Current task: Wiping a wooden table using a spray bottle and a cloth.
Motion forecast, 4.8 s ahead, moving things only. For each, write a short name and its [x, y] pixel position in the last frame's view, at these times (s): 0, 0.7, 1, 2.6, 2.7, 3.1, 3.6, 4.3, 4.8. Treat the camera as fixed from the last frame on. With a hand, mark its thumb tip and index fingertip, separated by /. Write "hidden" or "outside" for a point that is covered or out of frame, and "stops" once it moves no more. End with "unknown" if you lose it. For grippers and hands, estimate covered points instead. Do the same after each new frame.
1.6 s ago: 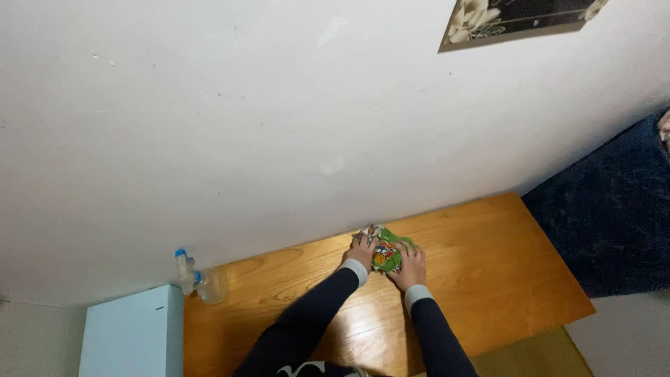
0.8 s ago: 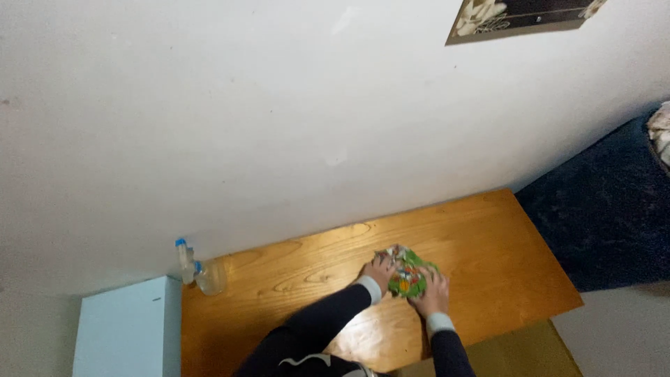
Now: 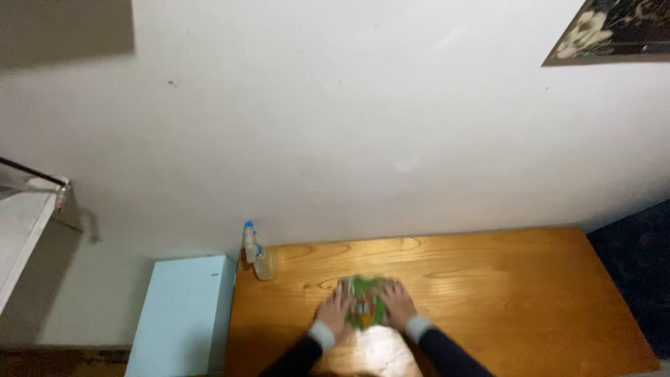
green patterned cloth: [364, 302] [335, 342] [326, 285] [353, 331] [366, 329] [366, 261] [402, 350] [388, 271] [271, 350]
left hand: [349, 320]/[350, 291] [319, 348]/[321, 337] [313, 307]/[309, 272] [347, 317]/[355, 300] [352, 320]/[359, 302] [349, 276]/[353, 247] [382, 350]/[392, 334] [376, 290]/[375, 261] outside/[247, 351]
right hand: [375, 320]/[371, 287] [351, 345]/[339, 338] [337, 309]/[332, 274] unknown

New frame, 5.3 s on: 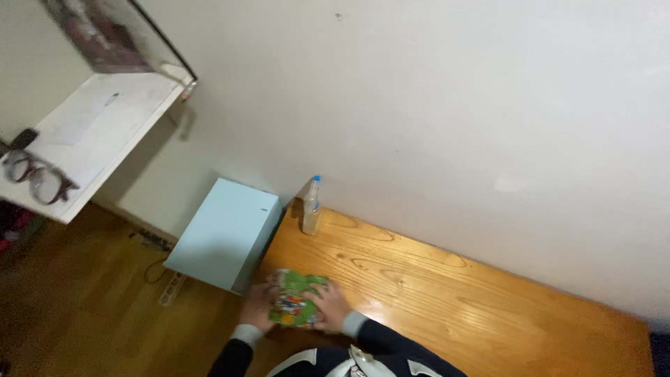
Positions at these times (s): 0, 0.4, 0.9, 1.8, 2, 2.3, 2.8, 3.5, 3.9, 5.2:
green patterned cloth: [295, 299] [413, 288] [372, 245] [432, 284] [426, 265] [379, 264] [408, 350] [436, 272] [372, 316] [422, 261]
left hand: [284, 313]/[277, 284] [389, 292]/[405, 266] [354, 259]/[362, 231] [405, 287]/[423, 265] [401, 268]/[416, 245] [359, 278]/[368, 250] [383, 351]/[402, 329] [412, 280]/[423, 258] [348, 327]/[362, 304] [392, 270]/[403, 248]
right hand: [316, 327]/[304, 293] [407, 320]/[422, 289] [373, 269]/[386, 239] [425, 315]/[444, 283] [421, 287]/[441, 261] [382, 289]/[394, 259] [418, 375]/[422, 349] [436, 293]/[455, 269] [381, 347]/[387, 315] [424, 279]/[442, 254]

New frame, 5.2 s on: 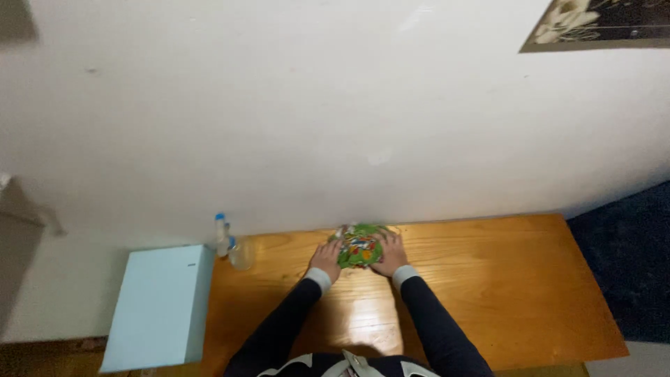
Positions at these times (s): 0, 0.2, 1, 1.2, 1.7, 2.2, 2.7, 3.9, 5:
green patterned cloth: [359, 246] [309, 267] [359, 328] [371, 298] [294, 342] [326, 313] [339, 341] [318, 337] [328, 301]
left hand: [337, 266]/[339, 241] [293, 289]/[291, 264] [341, 358]/[339, 314] [354, 325]/[348, 288] [283, 362]/[272, 326] [317, 341]/[307, 308] [316, 354]/[313, 329] [302, 351]/[297, 318] [313, 320]/[305, 286]
right hand: [366, 262]/[373, 233] [324, 285]/[323, 253] [376, 361]/[370, 323] [376, 323]/[383, 288] [316, 366]/[307, 333] [338, 338]/[338, 304] [357, 367]/[348, 336] [339, 361]/[333, 330] [343, 326]/[340, 295]

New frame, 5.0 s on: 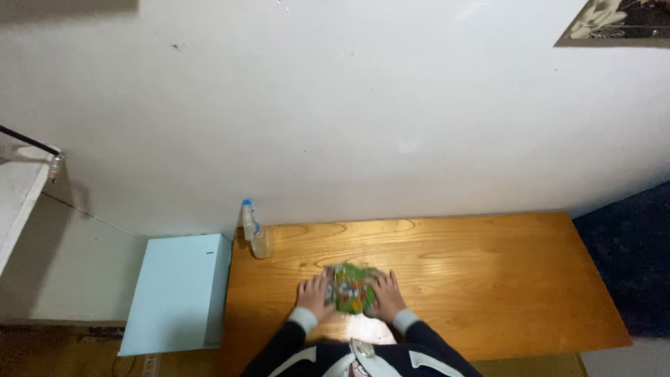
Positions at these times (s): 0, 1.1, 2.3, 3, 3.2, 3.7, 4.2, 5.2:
green patterned cloth: [351, 288] [330, 241] [260, 310] [257, 273] [268, 239] [346, 231] [385, 236] [363, 235]
clear spray bottle with blue nozzle: [258, 236] [258, 236] [258, 236] [283, 229] [344, 240] [422, 262] [284, 232] [263, 232]
left hand: [336, 307]/[328, 274] [318, 257]/[308, 234] [288, 316]/[240, 303] [272, 281]/[231, 266] [285, 249]/[248, 231] [360, 243]/[334, 214] [387, 259]/[373, 224] [361, 255]/[357, 224]
right hand: [366, 312]/[363, 282] [343, 264]/[343, 235] [266, 268]/[275, 227] [273, 223]/[276, 201] [338, 230]/[343, 211] [416, 249]/[428, 232] [271, 225]/[276, 202] [333, 250]/[335, 224]

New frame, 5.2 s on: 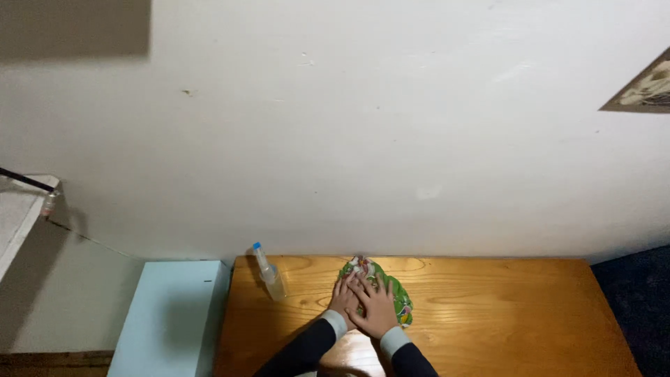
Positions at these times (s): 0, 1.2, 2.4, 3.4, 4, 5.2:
green patterned cloth: [378, 293] [560, 302] [543, 278] [327, 333] [252, 300] [411, 306]
clear spray bottle with blue nozzle: [270, 276] [270, 276] [275, 297] [249, 368] outside [305, 305]
left hand: [373, 314]/[371, 278] [418, 322]/[421, 308] [284, 278]/[277, 273] [258, 358]/[259, 340] outside [324, 300]/[323, 284]
right hand: [346, 311]/[349, 282] [549, 306]/[575, 304] [521, 280]/[550, 270] [335, 357]/[325, 330] [263, 317]/[252, 303] [414, 327]/[422, 305]

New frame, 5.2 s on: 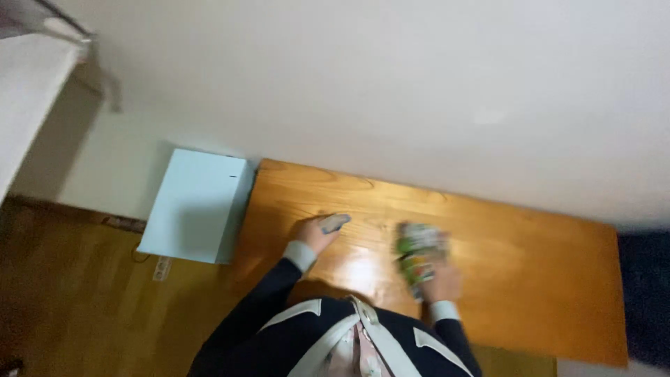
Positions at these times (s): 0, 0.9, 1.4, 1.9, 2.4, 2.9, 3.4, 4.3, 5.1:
green patterned cloth: [421, 254] [511, 253] [286, 262] [566, 309] [322, 253] [492, 234] [320, 263] [381, 275] [318, 256]
clear spray bottle with blue nozzle: [318, 232] [323, 251] [248, 251] [275, 238] [288, 228] [282, 234] [262, 244] [267, 259] [252, 239]
left hand: [338, 232]/[339, 217] [344, 251]/[352, 240] [255, 232]/[248, 220] [290, 218]/[289, 205] [303, 213]/[299, 213] [299, 214]/[295, 204] [276, 225]/[273, 215] [283, 236]/[286, 225] [266, 229]/[266, 217]
right hand: [419, 274]/[432, 256] [492, 249]/[518, 250] [299, 269]/[288, 256] [537, 284]/[576, 300] [325, 258]/[316, 242] [467, 234]/[491, 227] [336, 277]/[327, 265] [390, 298]/[390, 275] [325, 273]/[314, 254]

